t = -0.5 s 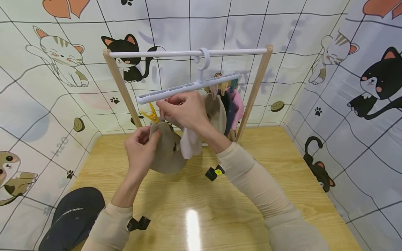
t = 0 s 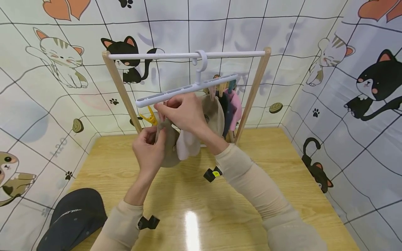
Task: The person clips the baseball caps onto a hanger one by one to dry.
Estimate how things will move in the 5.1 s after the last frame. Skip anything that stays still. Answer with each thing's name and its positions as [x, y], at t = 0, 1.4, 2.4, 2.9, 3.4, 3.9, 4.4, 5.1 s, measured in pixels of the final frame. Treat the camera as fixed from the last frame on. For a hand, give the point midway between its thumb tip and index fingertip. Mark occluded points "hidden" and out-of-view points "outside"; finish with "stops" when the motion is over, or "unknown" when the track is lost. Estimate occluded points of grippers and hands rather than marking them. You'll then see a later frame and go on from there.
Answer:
khaki baseball cap: [168, 146] [172, 149] [171, 153] [172, 156] [171, 155] [167, 145] [164, 143] [159, 139]
white hanger with colored clips: [190, 89] [190, 89] [188, 89] [188, 89] [188, 89] [183, 89] stops
right hand: [163, 111] [166, 111] [167, 111] [167, 112] [164, 112] [164, 109] [168, 115] [173, 123]

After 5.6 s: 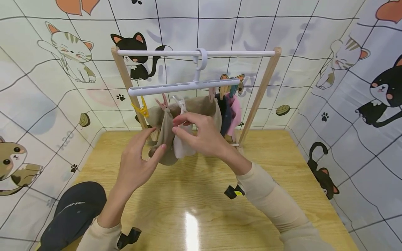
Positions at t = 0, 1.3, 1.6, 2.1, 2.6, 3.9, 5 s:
black baseball cap: [75, 213] [75, 213] [75, 213] [82, 208] [83, 207] [74, 199] [84, 192]
left hand: [162, 138] [96, 172] [87, 183] [86, 203] [88, 217] [62, 192] [82, 172]
right hand: [176, 127] [154, 118] [152, 114] [147, 110] [143, 106] [141, 93] [128, 95]

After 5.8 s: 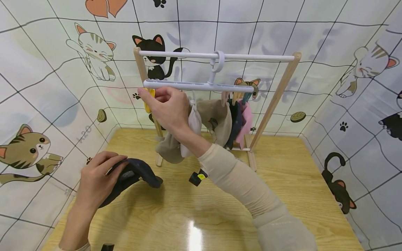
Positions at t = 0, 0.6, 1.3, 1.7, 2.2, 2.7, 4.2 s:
black baseball cap: [129, 178] [145, 176] [162, 169] [164, 166] [167, 162] [171, 160] [173, 157]
white hanger with colored clips: [202, 86] [206, 87] [212, 86] stops
left hand: [129, 160] [143, 161] [158, 151] [165, 145] [169, 138] [175, 138] [172, 129]
right hand: [148, 95] [156, 102] [164, 111] [168, 116] [168, 119] [169, 120] [173, 121]

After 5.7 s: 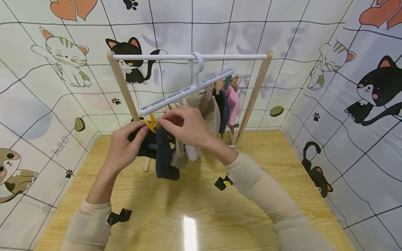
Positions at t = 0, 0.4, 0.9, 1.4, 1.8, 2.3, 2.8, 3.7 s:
black baseball cap: [159, 150] [157, 148] [153, 146] [150, 143] [150, 143] [150, 143] [149, 135] [155, 138]
left hand: [151, 127] [149, 125] [144, 126] [135, 120] [138, 110] [147, 138] [151, 136] [153, 136]
right hand: [164, 122] [181, 117] [198, 100] [205, 103] [218, 113] [228, 124] [233, 133] [234, 139]

